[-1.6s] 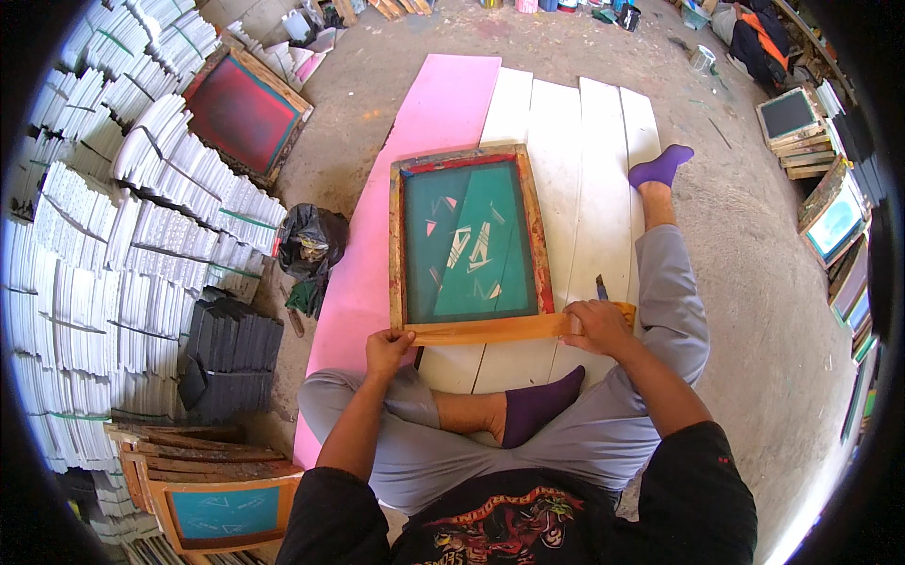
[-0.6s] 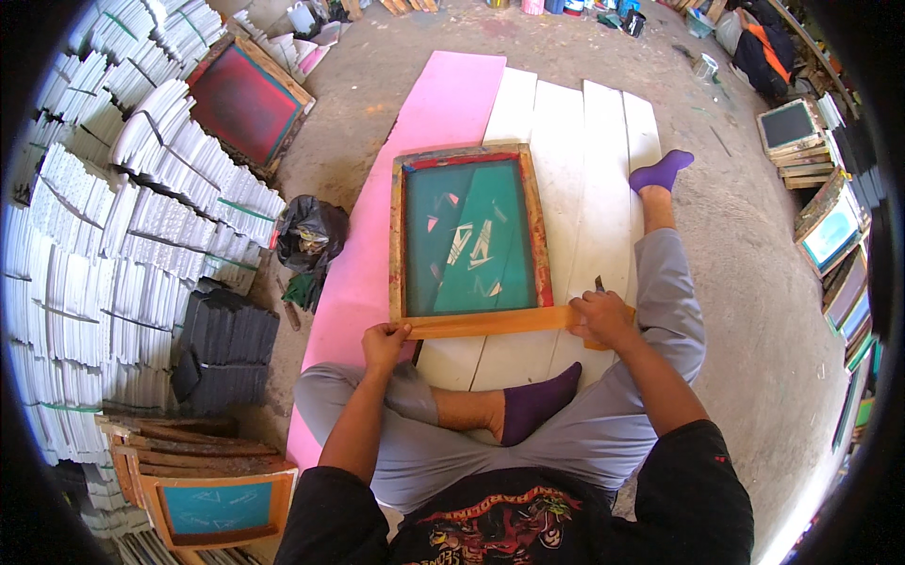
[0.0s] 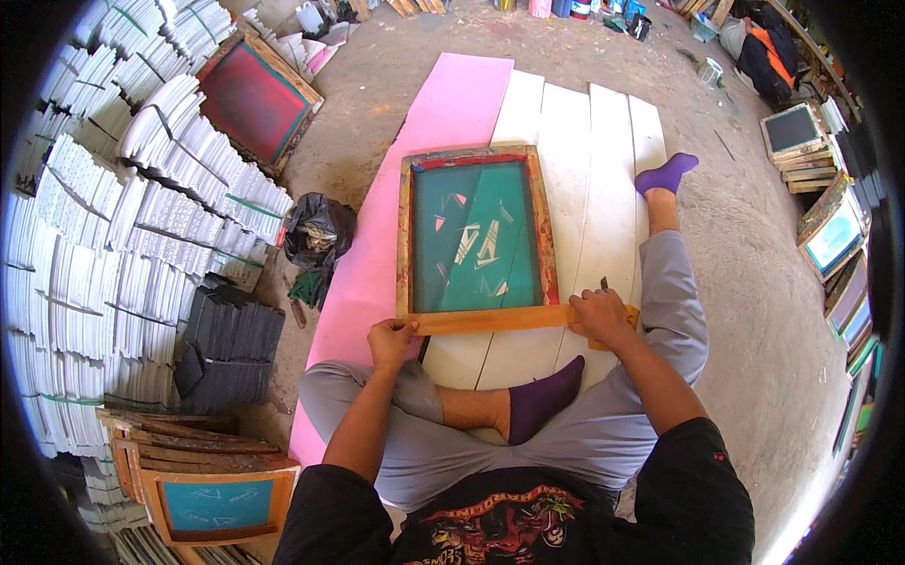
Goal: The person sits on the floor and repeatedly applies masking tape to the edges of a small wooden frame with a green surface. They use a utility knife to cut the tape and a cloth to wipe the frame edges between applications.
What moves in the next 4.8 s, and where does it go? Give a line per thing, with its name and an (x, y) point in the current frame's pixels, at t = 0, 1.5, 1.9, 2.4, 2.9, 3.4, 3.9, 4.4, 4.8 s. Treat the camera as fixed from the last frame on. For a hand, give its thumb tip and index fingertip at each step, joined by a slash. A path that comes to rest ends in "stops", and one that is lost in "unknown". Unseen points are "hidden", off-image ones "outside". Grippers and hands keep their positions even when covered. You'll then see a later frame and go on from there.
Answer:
blue utility knife: (604, 284) (604, 284) (604, 284) (604, 284) (604, 284) (604, 284) (604, 285) (626, 248) (557, 322)
left hand: (414, 321)/(408, 326) (410, 324)/(409, 327) (412, 324)/(404, 324) (403, 316)/(398, 318) (419, 326)/(410, 316) (418, 320)/(409, 302) (421, 322)/(414, 308) stops
right hand: (574, 327)/(579, 308) (577, 321)/(581, 296) (572, 327)/(578, 305) (573, 326)/(580, 307) (572, 324)/(577, 304) (542, 342)/(554, 297) (605, 292)/(613, 288) (620, 257)/(624, 250) (561, 331)/(566, 310)

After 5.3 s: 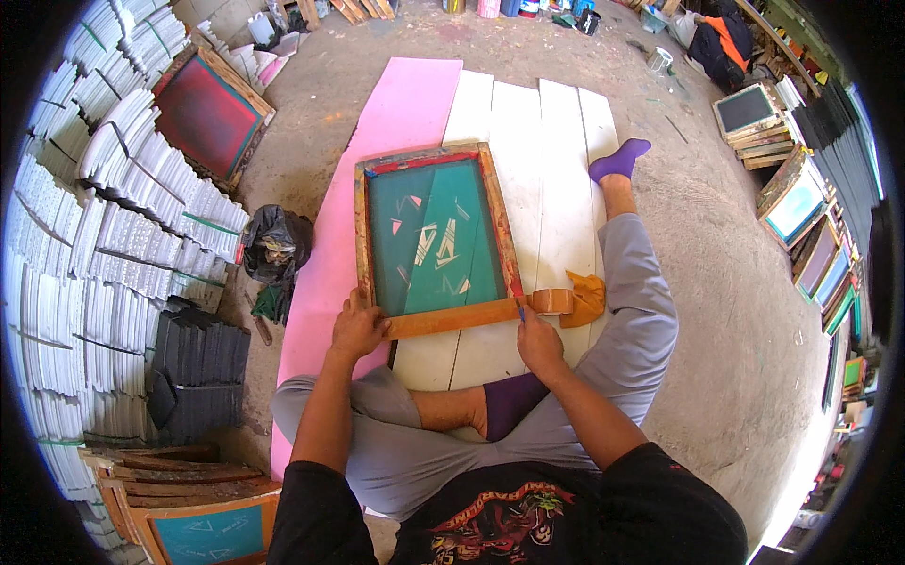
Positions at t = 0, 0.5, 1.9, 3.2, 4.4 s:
roll of brown tape: (553, 301) (553, 301) (553, 301) (559, 300) (567, 202)
blue utility knife: (522, 312) (521, 311) (520, 309) (552, 297) (550, 235)
left hand: (385, 325)/(381, 318) (379, 314)/(380, 307) (381, 323)/(376, 320) (380, 321)/(376, 319) (374, 339)/(368, 332)
right hand: (523, 325)/(527, 311) (524, 325)/(528, 311) (523, 324)/(528, 314) (541, 308)/(551, 298) (546, 244)/(557, 226)

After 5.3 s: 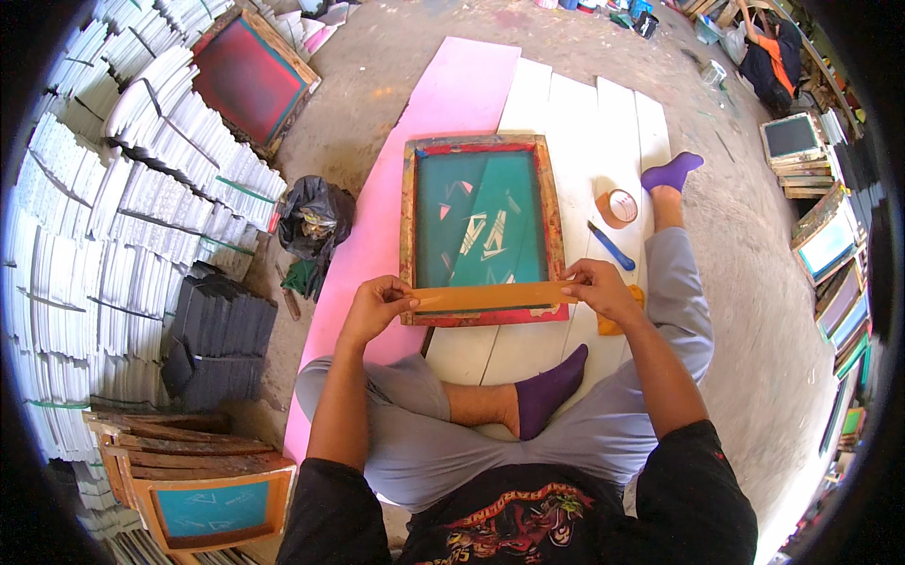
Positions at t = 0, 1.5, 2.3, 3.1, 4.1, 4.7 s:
strip of brown tape: (489, 297) (482, 300) (483, 299) (484, 305) (484, 314) (485, 316)
left hand: (415, 303)/(410, 294) (410, 301)/(407, 301) (413, 308)/(407, 306) (415, 312)/(415, 307) (413, 325)/(419, 322) (411, 326)/(413, 325)
right hand: (564, 290)/(568, 282) (557, 294)/(559, 291) (557, 294)/(559, 289) (552, 302)/(551, 298) (555, 311)/(554, 311) (558, 317)/(557, 316)

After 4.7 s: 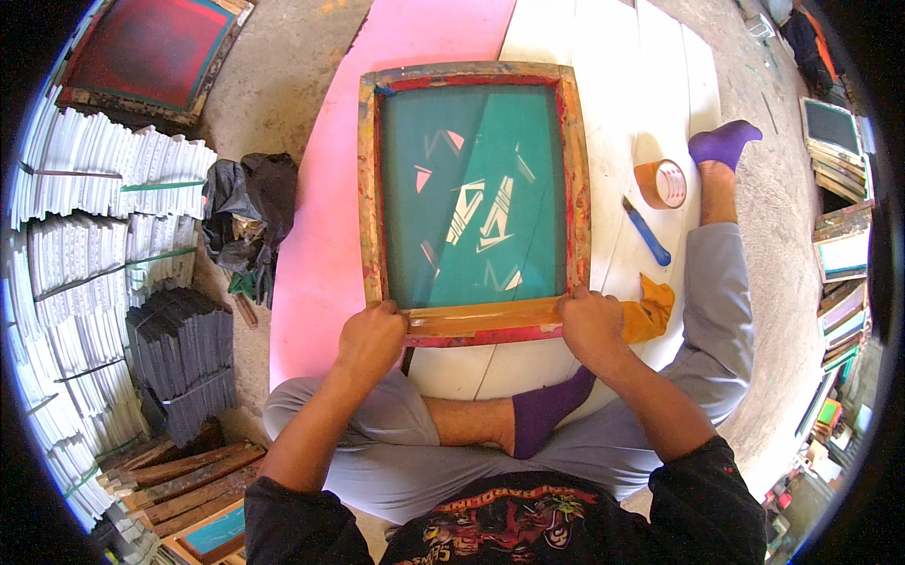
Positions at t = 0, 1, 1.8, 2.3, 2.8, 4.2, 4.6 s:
left hand: (389, 332)/(392, 327) (389, 332)/(389, 329) (390, 328)/(390, 328) (392, 325)/(391, 325) (394, 319)/(392, 321) (447, 344)/(446, 310) (432, 341)/(432, 306)
right hand: (573, 317)/(570, 312) (558, 320)/(566, 316) (557, 318)/(566, 315) (561, 313)/(565, 313) (562, 310)/(563, 308) (542, 334)/(536, 304) (544, 325)/(540, 306)

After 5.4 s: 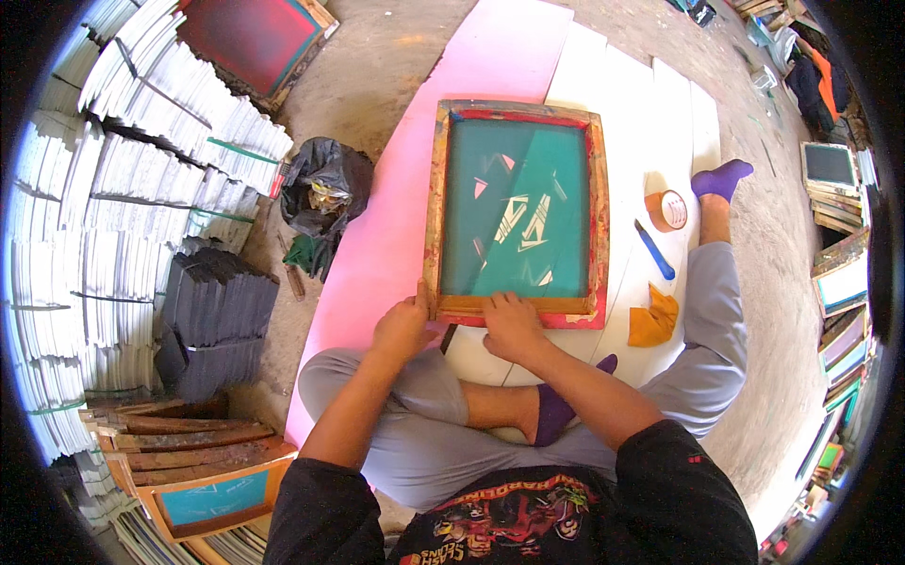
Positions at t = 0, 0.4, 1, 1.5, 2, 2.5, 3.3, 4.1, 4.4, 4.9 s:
left hand: (431, 336)/(417, 279) (434, 335)/(420, 279) (454, 334)/(457, 289) (462, 328)/(463, 310) (461, 320)/(464, 308) (456, 318)/(459, 307) (461, 320)/(461, 309) (456, 317)/(457, 311) (459, 316)/(457, 305) (451, 323)/(444, 292)
right hand: (494, 332)/(494, 310) (440, 326)/(452, 300) (514, 334)/(520, 305) (563, 336)/(577, 300) (584, 299)/(587, 295) (573, 330)/(583, 315) (581, 295)/(584, 291) (521, 338)/(543, 315) (468, 331)/(476, 304) (546, 332)/(559, 296)

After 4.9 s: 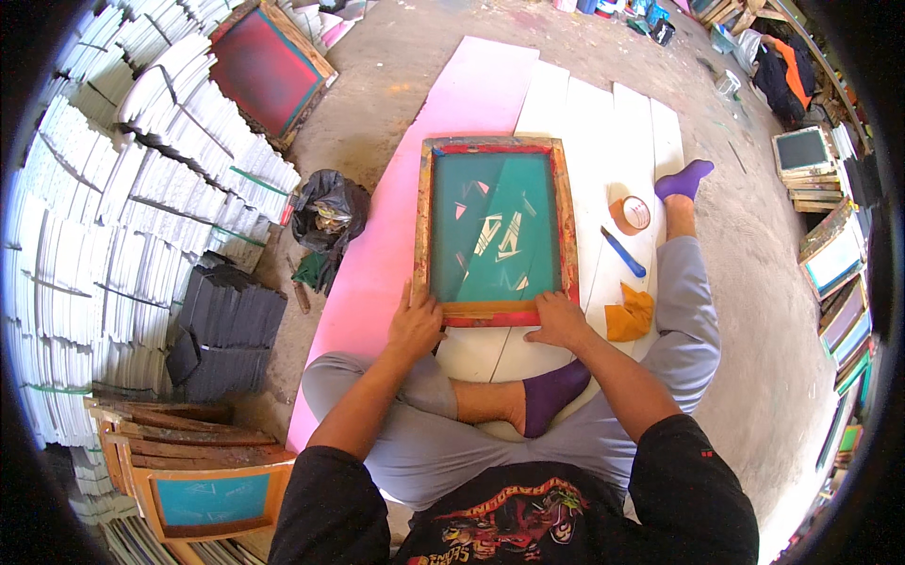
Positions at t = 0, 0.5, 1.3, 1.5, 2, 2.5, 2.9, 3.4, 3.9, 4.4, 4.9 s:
strip of brown tape: (493, 307) (493, 307) (493, 307) (493, 307) (493, 307) (493, 307) (499, 306) (434, 298) (433, 300) (472, 297) (512, 302)
left hand: (441, 332)/(433, 303) (429, 315)/(415, 283) (432, 320)/(422, 287) (431, 318)/(427, 291) (445, 324)/(442, 306) (444, 318)/(439, 311) (441, 318)/(440, 312) (390, 273)/(385, 261) (424, 288)/(399, 291) (452, 317)/(450, 293) (502, 331)/(493, 313)
right hand: (528, 336)/(539, 303) (436, 343)/(442, 310) (481, 333)/(480, 301) (529, 336)/(530, 303) (507, 335)/(507, 304) (544, 330)/(550, 302) (556, 258)/(576, 249) (515, 299)/(539, 295) (550, 282)/(541, 264) (544, 267)/(569, 246) (599, 230)/(609, 212)

